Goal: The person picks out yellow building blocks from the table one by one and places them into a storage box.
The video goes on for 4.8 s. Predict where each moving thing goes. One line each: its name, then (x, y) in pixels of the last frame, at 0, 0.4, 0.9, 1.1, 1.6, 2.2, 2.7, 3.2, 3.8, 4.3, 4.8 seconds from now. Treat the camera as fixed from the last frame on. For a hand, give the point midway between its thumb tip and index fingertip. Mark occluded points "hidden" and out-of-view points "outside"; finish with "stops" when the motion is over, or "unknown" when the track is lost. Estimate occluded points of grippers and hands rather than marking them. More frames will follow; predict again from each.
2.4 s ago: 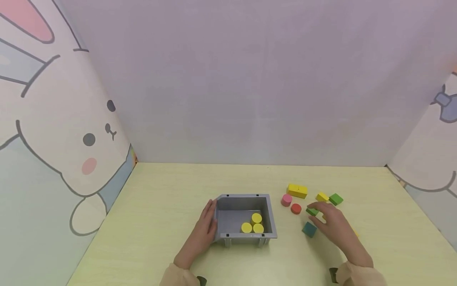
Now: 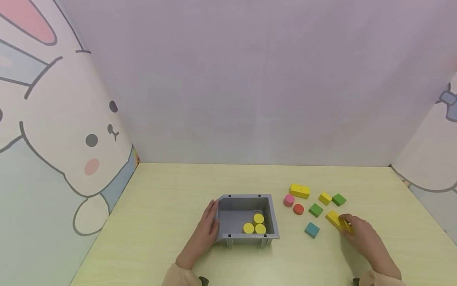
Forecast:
long yellow rectangular block: (343, 226) (343, 224) (332, 216) (326, 214) (314, 209) (296, 207) (278, 206) (265, 207) (253, 209) (246, 211) (240, 213)
right hand: (343, 225) (343, 222) (331, 216) (327, 213) (316, 210) (299, 207) (281, 206) (267, 209) (255, 210) (249, 211) (243, 213)

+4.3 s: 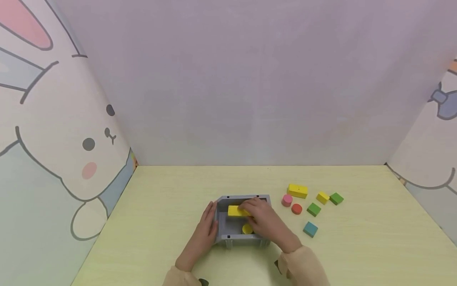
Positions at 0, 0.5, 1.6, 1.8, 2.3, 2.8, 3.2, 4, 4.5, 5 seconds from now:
long yellow rectangular block: (244, 211) (239, 214) (238, 215) (238, 216) stops

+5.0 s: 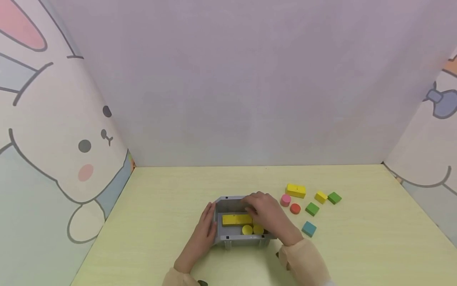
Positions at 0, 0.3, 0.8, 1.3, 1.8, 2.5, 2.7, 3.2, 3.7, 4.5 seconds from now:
right hand: (249, 206) (258, 199) (273, 194) (283, 192) (290, 190) (295, 189) stops

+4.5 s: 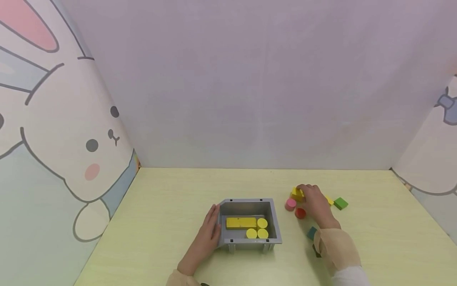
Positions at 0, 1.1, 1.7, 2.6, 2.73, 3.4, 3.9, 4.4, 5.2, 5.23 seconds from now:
medium yellow rectangular block: (301, 195) (288, 189) (277, 192) (256, 205) (253, 208) (245, 217) stops
right hand: (302, 196) (292, 188) (282, 191) (261, 204) (259, 207) (251, 215) stops

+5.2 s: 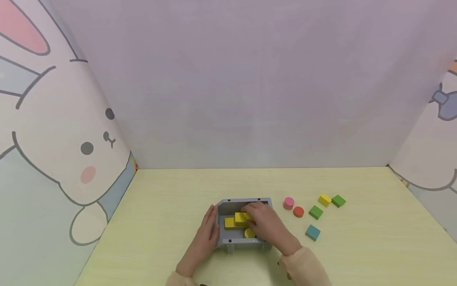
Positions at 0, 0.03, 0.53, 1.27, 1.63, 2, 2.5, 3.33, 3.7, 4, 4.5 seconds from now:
right hand: (249, 215) (249, 215) (254, 210) (278, 199) (288, 200) (297, 201) (308, 200) (322, 198) stops

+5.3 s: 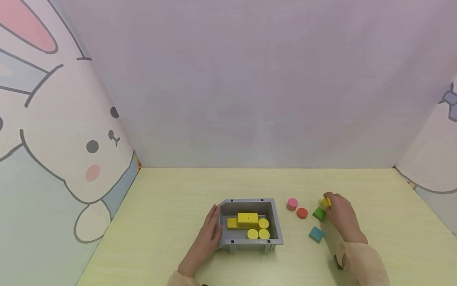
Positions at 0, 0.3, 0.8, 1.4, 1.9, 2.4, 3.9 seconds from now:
small yellow block: (328, 203) (328, 203) (326, 201) (317, 201) (304, 201) (289, 204) hidden
right hand: (330, 202) (331, 201) (329, 199) (319, 198) (306, 200) (291, 203) unknown

